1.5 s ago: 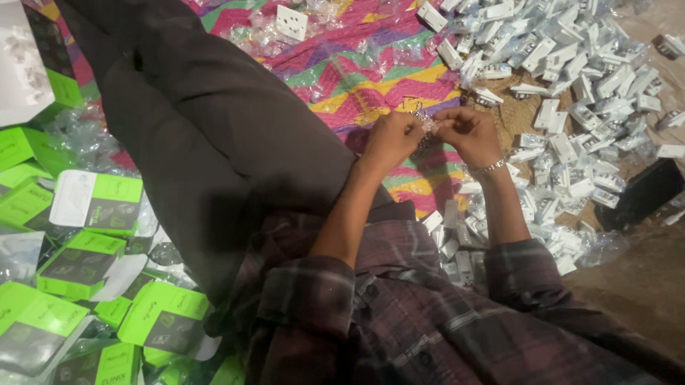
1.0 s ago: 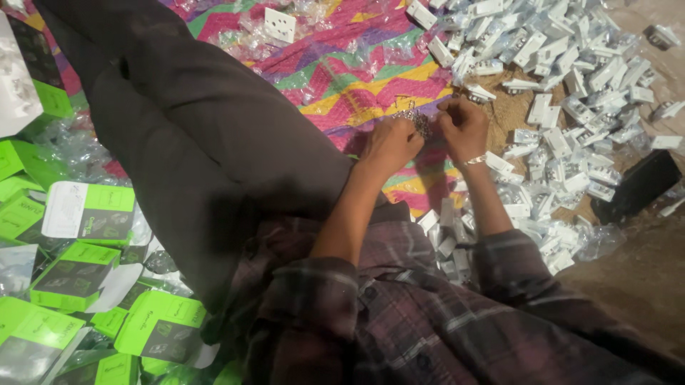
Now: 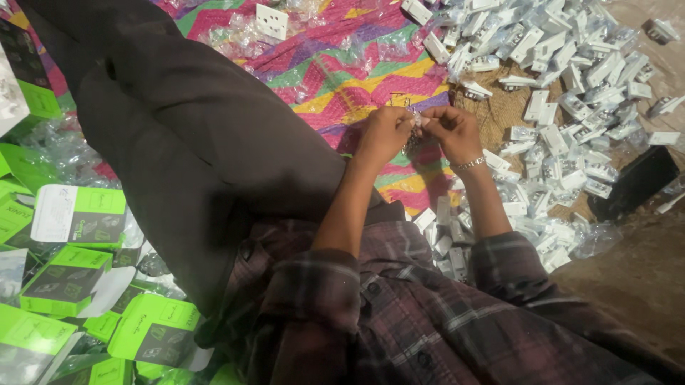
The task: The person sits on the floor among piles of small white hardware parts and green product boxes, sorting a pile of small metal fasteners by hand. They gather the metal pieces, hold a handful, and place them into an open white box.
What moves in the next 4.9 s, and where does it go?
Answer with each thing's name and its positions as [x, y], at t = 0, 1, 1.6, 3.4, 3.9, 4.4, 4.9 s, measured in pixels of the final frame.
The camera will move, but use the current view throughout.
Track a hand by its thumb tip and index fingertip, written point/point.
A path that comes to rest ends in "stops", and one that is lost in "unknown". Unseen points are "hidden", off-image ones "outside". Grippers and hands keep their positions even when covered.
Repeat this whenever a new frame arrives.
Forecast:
small clear plastic packet: [417, 122] [420, 118] [433, 111] hidden hidden hidden hidden
left hand: [412, 120]/[412, 118] [415, 119]/[415, 126] [403, 132]/[399, 138] outside/[4, 274] [1, 322]/[21, 297] outside/[25, 192] [195, 104]/[159, 84]
right hand: [425, 121]/[423, 119] [425, 119]/[427, 111] [438, 110]/[441, 106] outside [313, 48]/[309, 34] [173, 14]/outside [227, 70]/[222, 50]

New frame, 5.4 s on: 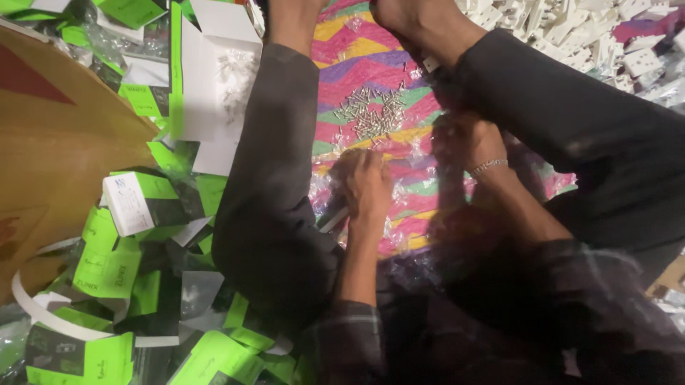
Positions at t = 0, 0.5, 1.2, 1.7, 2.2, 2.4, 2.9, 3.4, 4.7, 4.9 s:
left hand: [387, 167]/[381, 158] [426, 162]/[421, 143] [425, 149]/[418, 137] [373, 133]/[346, 108] [401, 135]/[363, 103] [395, 135]/[360, 105] [389, 136]/[355, 109] [392, 137]/[357, 110] [392, 137]/[340, 110] [396, 134]/[352, 100]
right hand: [445, 136]/[450, 125] [430, 141]/[431, 133] [419, 78]/[423, 74] [436, 120]/[450, 117] [450, 103]/[449, 93] [450, 79]/[448, 73] [449, 69]/[454, 63] [457, 74]/[470, 65] [415, 99]/[418, 92] [407, 95]/[406, 86]

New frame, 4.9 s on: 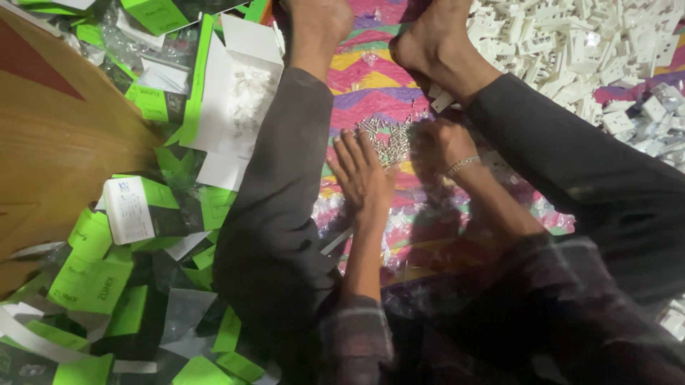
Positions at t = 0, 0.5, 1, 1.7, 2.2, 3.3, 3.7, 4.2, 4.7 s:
bunch of small metal screws: [386, 140] [396, 135] [391, 135] [392, 137] [390, 139] [383, 137] [373, 143] stops
left hand: [397, 167]/[358, 130] [418, 161]/[388, 118] [416, 161]/[389, 123] [414, 164]/[383, 127] [409, 170]/[378, 128] [399, 168]/[370, 126] [346, 162]/[340, 144] [365, 170]/[367, 161] [354, 193]/[358, 183]
right hand: [413, 132]/[412, 123] [467, 139]/[464, 130] [434, 115]/[433, 104] [448, 171]/[450, 156] [429, 166]/[434, 155] [404, 150]/[406, 135] [369, 186]/[370, 129] [379, 171]/[371, 140] [380, 191]/[379, 175]

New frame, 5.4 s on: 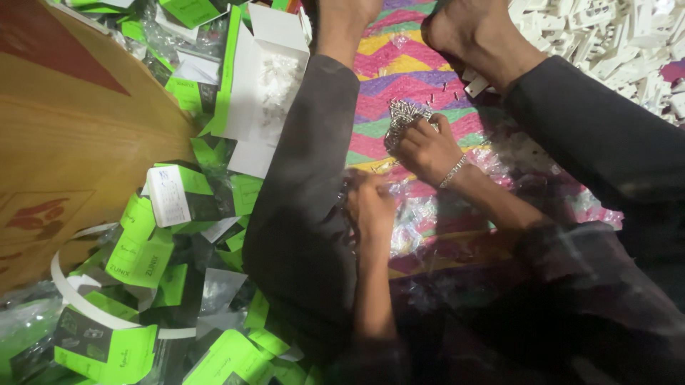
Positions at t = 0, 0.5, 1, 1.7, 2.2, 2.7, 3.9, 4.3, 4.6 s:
bunch of small metal screws: [407, 120] [410, 127] [410, 127] [396, 128] [393, 129] [417, 98] [389, 159] [359, 178] [344, 191]
left hand: [384, 188]/[387, 181] [390, 172]/[381, 157] [386, 202]/[385, 203] [381, 174]/[375, 154] [377, 178]/[371, 160] [386, 142]/[386, 130] [371, 140]/[379, 134] [336, 159]/[346, 151] [320, 169]/[329, 164]
right hand: [399, 154]/[403, 149] [415, 203]/[410, 196] [415, 171]/[422, 167] [381, 173]/[379, 117] [378, 133]/[379, 123] [408, 79]/[407, 90] [428, 104]/[444, 72] [382, 157]/[383, 109] [362, 161]/[358, 133]

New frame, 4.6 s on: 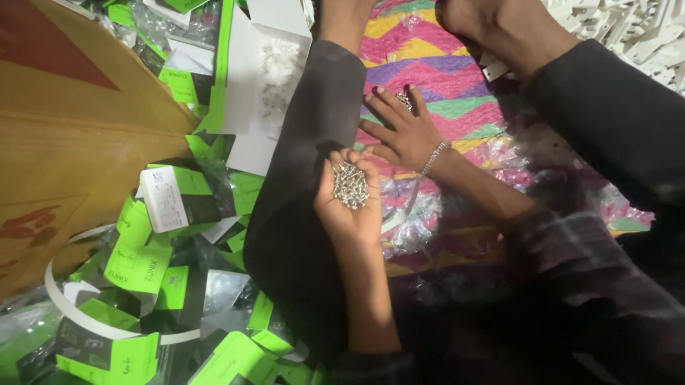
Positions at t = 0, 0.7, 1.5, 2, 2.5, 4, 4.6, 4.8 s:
bunch of small metal screws: [350, 185] [351, 183] [369, 176] [388, 166] [389, 156] [364, 154] [382, 153] [383, 154]
left hand: [325, 162]/[334, 156] [328, 161]/[337, 154] [344, 155]/[357, 145] [368, 150]/[382, 132] [369, 139]/[381, 123] outside outside outside
right hand: [369, 151]/[364, 121] [372, 148]/[359, 127] [391, 143]/[380, 104] [370, 97]/[379, 90] [408, 80]/[409, 108] outside [395, 137]/[395, 120] [405, 116]/[405, 109]

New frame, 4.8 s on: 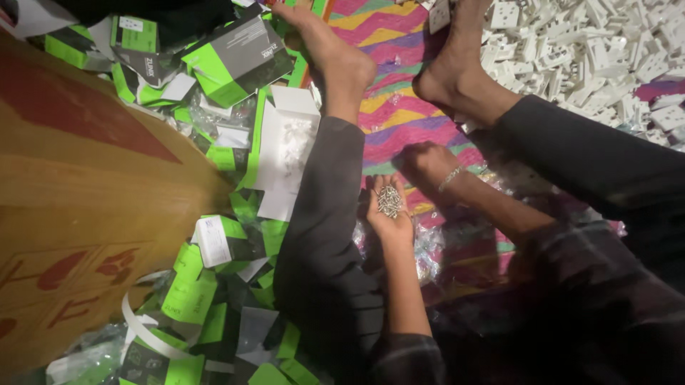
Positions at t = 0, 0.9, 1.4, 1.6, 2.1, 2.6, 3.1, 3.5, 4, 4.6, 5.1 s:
bunch of small metal screws: [390, 201] [383, 196] [376, 197] [376, 196] [380, 196] [382, 203] [386, 197] [383, 202] [390, 200] [406, 233] [448, 281]
open white and green box of small parts: [287, 148] [287, 148] [287, 148] [287, 148] [287, 148] [287, 148] [287, 148] [287, 148] [287, 148] [287, 148] [317, 87]
left hand: [278, 3]/outside [363, 11]/[317, 5] [288, 12]/[302, 13] [284, 17]/[301, 13] [282, 8]/[297, 6] [283, 17]/[305, 7] [281, 6]/[293, 1] [365, 189]/[373, 175] [370, 188]/[378, 175] [379, 220]/[389, 208] [426, 260]/[441, 254]
right hand: [405, 170]/[405, 164] [405, 179]/[397, 161] [417, 187]/[412, 175] [417, 187]/[415, 181] [410, 173]/[409, 168] [382, 189]/[378, 185] [419, 182]/[409, 165] [421, 192]/[416, 185] [427, 166]/[421, 165] [318, 108]/[323, 89] [366, 43]/[378, 34]

